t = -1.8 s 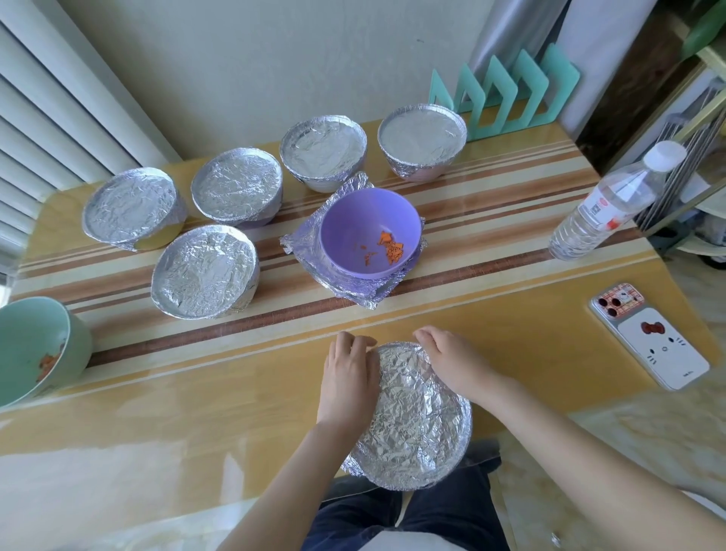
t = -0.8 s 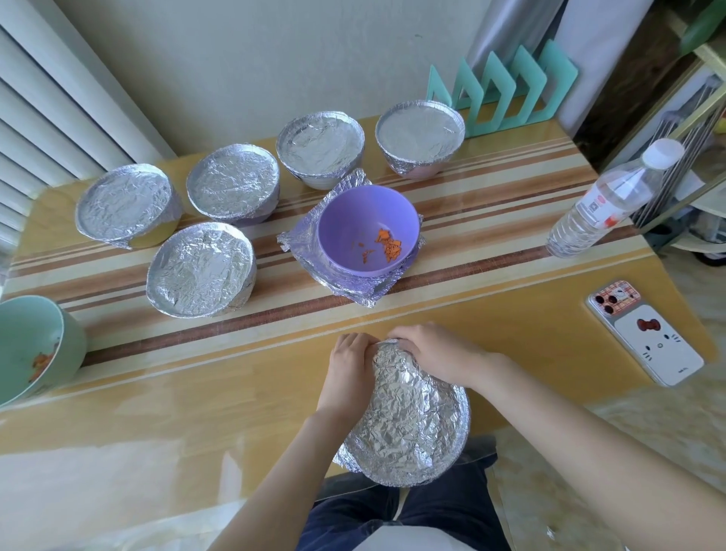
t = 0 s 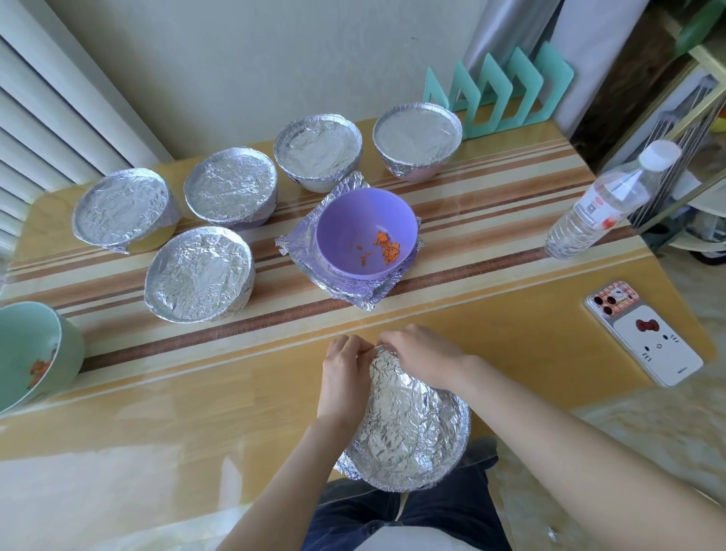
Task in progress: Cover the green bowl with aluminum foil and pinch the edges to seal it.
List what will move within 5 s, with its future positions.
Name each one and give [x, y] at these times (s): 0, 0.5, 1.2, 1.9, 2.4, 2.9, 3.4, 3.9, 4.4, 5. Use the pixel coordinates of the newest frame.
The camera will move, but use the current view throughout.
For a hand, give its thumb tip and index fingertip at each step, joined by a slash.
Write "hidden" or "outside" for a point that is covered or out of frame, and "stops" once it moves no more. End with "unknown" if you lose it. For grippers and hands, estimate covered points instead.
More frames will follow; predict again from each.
right hand: [407, 345]/[379, 341] [396, 340]/[389, 347] [393, 334]/[384, 338] [389, 337]/[380, 341] [391, 331]/[382, 332] [408, 333]/[403, 329] [412, 340]/[400, 337] [418, 344]/[395, 340] [407, 342]/[384, 343] [407, 341]/[399, 346]

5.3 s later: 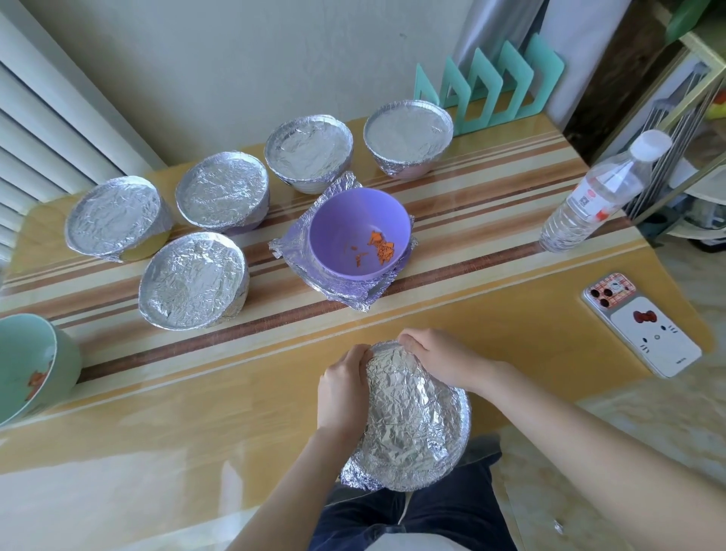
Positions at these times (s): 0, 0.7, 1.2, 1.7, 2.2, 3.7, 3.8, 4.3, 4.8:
left hand: [364, 352]/[370, 352] [363, 353]/[369, 353] [369, 352]/[377, 348] [360, 350]/[362, 330] [373, 343]/[381, 344] [374, 343]/[384, 342] [376, 342]/[383, 346] [375, 341]/[383, 344] [366, 347]/[375, 344]
right hand: [399, 334]/[404, 355] [419, 341]/[417, 359] [400, 342]/[383, 341] [411, 333]/[399, 331] [401, 334]/[398, 344] [411, 334]/[402, 336] [408, 332]/[395, 332] [393, 333]/[399, 351] [410, 333]/[399, 333]

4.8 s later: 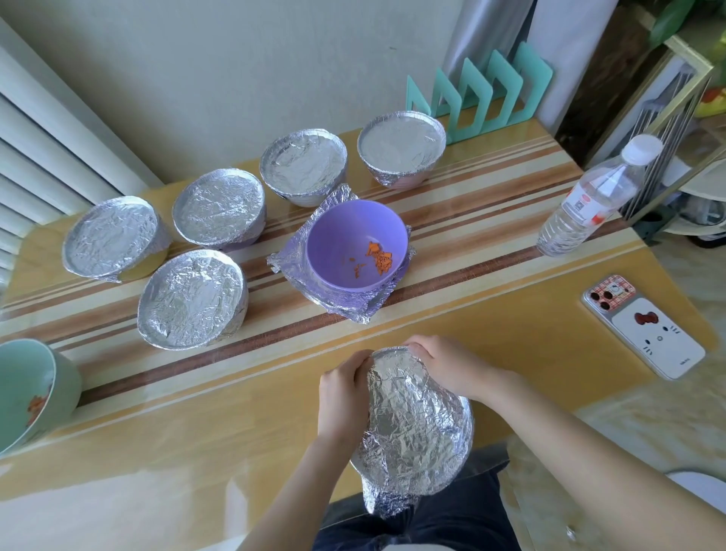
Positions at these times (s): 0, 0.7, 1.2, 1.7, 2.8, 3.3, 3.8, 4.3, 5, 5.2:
foil-covered bowl: [411, 423] [416, 416] [417, 417] [418, 419] [424, 428] [428, 435] [442, 453] [430, 443] [424, 435] [423, 431]
left hand: [367, 359]/[377, 356] [351, 378]/[364, 351] [363, 356]/[381, 349] [365, 367]/[371, 362] [372, 362]/[383, 353] [375, 371]/[373, 369] [388, 381]/[389, 384] [388, 366]/[392, 355] [376, 366]/[384, 362] [373, 366]/[381, 362]
right hand: [411, 343]/[400, 344] [409, 339]/[400, 338] [419, 345]/[400, 338] [415, 349]/[393, 339] [413, 348]/[386, 349] [406, 350]/[382, 357] [402, 378]/[399, 390] [402, 353]/[393, 359] [407, 348]/[403, 359] [409, 346]/[403, 351]

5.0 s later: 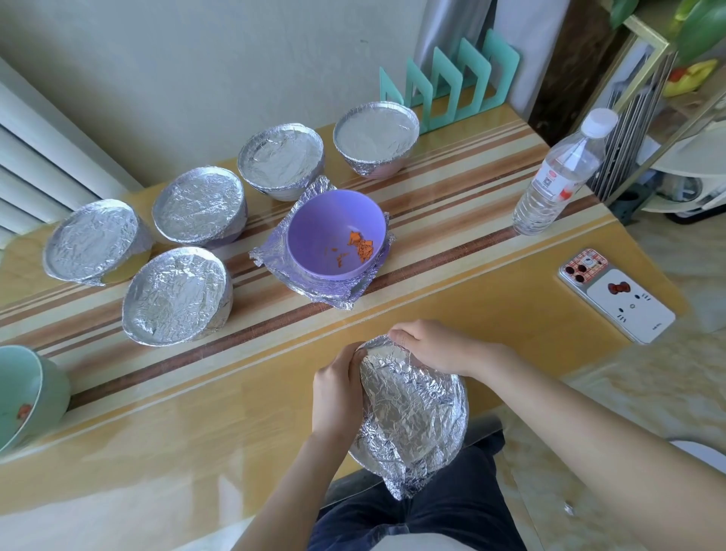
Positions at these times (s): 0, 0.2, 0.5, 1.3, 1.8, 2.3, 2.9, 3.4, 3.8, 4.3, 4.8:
foil-covered bowl: [408, 411] [407, 407] [404, 399] [406, 401] [406, 403] [407, 404] [404, 393] [407, 394] stops
left hand: [359, 348]/[367, 344] [356, 348]/[364, 345] [344, 350]/[353, 345] [352, 342]/[364, 344] [354, 343]/[366, 341] [349, 354]/[363, 336] [350, 350]/[357, 333] [363, 333]/[369, 330] [363, 334]/[367, 334] stops
right hand: [388, 328]/[386, 340] [391, 326]/[386, 333] [403, 321]/[391, 321] [412, 336]/[387, 330] [380, 325]/[377, 331] [391, 329]/[380, 329] [405, 325]/[390, 317] [391, 321]/[383, 319] [388, 317]/[391, 326] [393, 322]/[380, 321] [406, 327]/[391, 318]

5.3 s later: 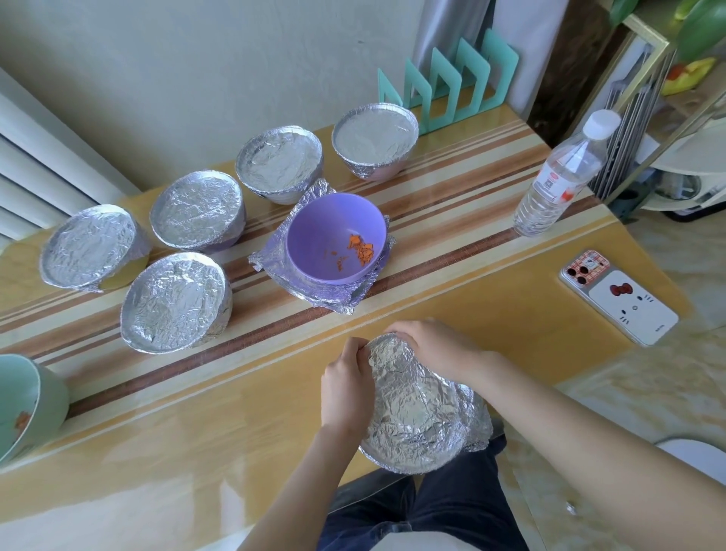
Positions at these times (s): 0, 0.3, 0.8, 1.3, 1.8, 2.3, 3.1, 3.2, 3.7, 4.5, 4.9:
left hand: [361, 347]/[369, 349] [361, 349]/[369, 358] [355, 357]/[366, 354] [358, 353]/[370, 351] [363, 345]/[375, 345] [363, 345]/[376, 347] [370, 342]/[376, 340] [369, 343]/[375, 343] [367, 341]/[374, 343] [362, 347]/[363, 353] [381, 340]/[385, 334]
right hand: [409, 333]/[383, 325] [412, 335]/[377, 326] [405, 338]/[363, 329] [410, 339]/[377, 333] [408, 329]/[385, 326] [423, 330]/[406, 323] [422, 336]/[394, 328] [419, 333]/[385, 325] [420, 340]/[401, 344] [409, 339]/[400, 317] [405, 335]/[400, 332]

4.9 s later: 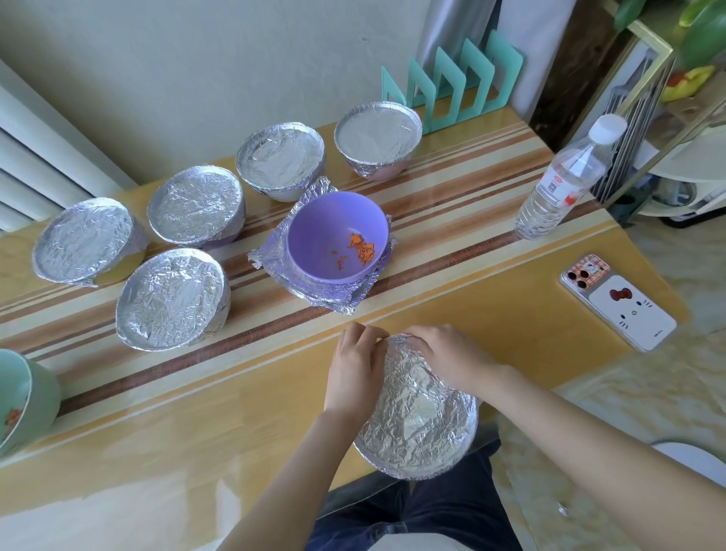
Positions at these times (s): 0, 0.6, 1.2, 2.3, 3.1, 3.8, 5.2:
foil-covered bowl: [414, 408] [415, 409] [416, 412] [423, 418] [425, 421] [426, 427] [425, 431]
left hand: [382, 341]/[386, 335] [379, 341]/[384, 342] [379, 344]/[385, 345] [382, 349]/[390, 346] [385, 352]/[388, 351] [389, 353]/[388, 354] [386, 357]/[390, 360]
right hand: [406, 336]/[401, 333] [410, 338]/[396, 338] [403, 334]/[393, 333] [426, 345]/[403, 337] [439, 349]/[411, 340] [407, 348]/[398, 354] [429, 352]/[409, 350]

